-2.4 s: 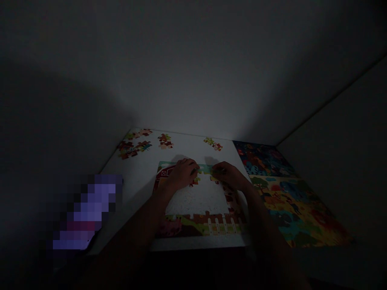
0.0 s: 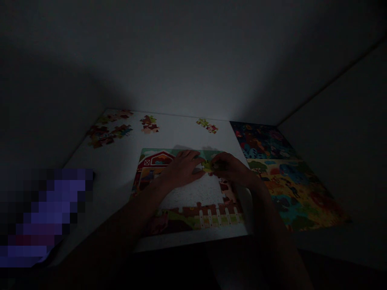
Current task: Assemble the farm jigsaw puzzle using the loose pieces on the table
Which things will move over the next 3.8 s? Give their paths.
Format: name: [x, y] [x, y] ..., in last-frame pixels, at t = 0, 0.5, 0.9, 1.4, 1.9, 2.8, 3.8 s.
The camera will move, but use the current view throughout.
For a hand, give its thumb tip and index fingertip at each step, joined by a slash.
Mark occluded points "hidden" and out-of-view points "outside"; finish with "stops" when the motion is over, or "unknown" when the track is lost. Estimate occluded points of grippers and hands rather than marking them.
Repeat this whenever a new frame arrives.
left hand: [202, 172]/[203, 163] [202, 172]/[202, 162] [203, 173]/[203, 162] [204, 171]/[203, 163] [204, 172]/[203, 163] [204, 171]/[204, 163] [175, 156]/[176, 154]
right hand: [214, 173]/[213, 164] [216, 172]/[212, 161] [216, 172]/[211, 162] [215, 172]/[210, 162] [215, 171]/[210, 162] [213, 170]/[211, 163] [201, 148]/[201, 149]

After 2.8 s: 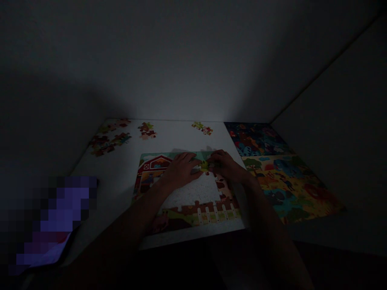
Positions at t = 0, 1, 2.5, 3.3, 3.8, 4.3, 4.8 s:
blue and green puzzle piece: [122, 139] [122, 139] [131, 141] [132, 137] stops
left hand: [201, 172]/[200, 163] [173, 159]/[174, 157] [173, 162]/[177, 150] [172, 156]/[174, 150] stops
right hand: [209, 169]/[208, 163] [197, 149]/[197, 151] [131, 147]/[129, 141] [193, 126]/[194, 122] [197, 128]/[201, 125] [197, 131]/[201, 125] [200, 127]/[204, 124]

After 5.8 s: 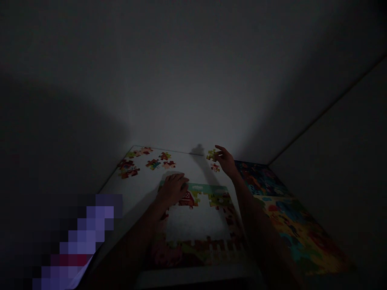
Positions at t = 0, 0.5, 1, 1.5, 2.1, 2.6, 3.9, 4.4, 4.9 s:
yellow-green puzzle piece: [212, 155] [218, 183] [219, 184] [219, 185] [218, 189] [212, 191] [207, 195] stops
left hand: [185, 186]/[188, 181] [185, 186]/[188, 182] [186, 185]/[188, 182] [188, 187]/[191, 184] [196, 203]/[198, 190] [197, 202]/[198, 191] [202, 203]/[200, 188] [201, 202]/[199, 189] [197, 208]/[198, 190]
right hand: [215, 155]/[214, 148] [220, 183]/[218, 179] [220, 184]/[217, 176] [221, 185]/[218, 179] [213, 194]/[215, 184] [208, 199]/[210, 184] [205, 205]/[202, 185] [207, 204]/[206, 192] [210, 204]/[207, 192]

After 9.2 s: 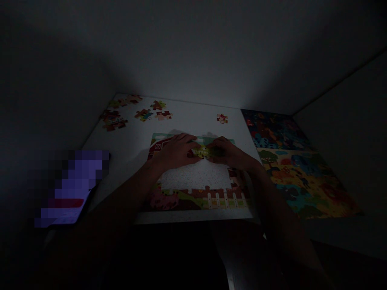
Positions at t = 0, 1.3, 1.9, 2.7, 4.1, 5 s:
left hand: [199, 158]/[199, 149] [198, 158]/[199, 149] [195, 153]/[199, 149] [152, 159]/[163, 147] [154, 163]/[159, 159] [155, 161]/[159, 158]
right hand: [209, 159]/[206, 149] [210, 150]/[208, 149] [208, 150]/[206, 148] [212, 147]/[208, 144] [148, 121]/[150, 114] [107, 132]/[114, 121]

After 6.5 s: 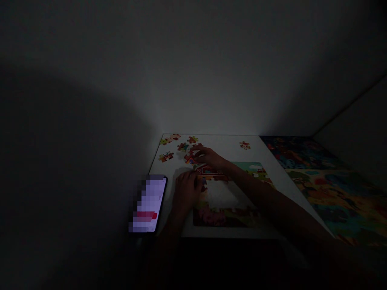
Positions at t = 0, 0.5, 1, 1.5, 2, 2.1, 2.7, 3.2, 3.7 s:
red barn puzzle piece: [192, 158] [205, 179] [205, 180] [206, 178] [207, 180] [207, 179] [211, 179] [210, 182] [209, 183]
left hand: [199, 179]/[200, 175] [204, 183]/[204, 173] [208, 190]/[203, 170] [206, 189]/[204, 174] [205, 191]/[204, 176] [205, 192]/[205, 177] [197, 184]/[202, 179] stops
right hand: [194, 160]/[190, 150] [210, 180]/[210, 170] [211, 182]/[217, 177] [212, 182]/[206, 169] [215, 189]/[207, 174] [215, 190]/[207, 177] [218, 186]/[210, 175] [216, 189]/[209, 178] [216, 192]/[206, 178]

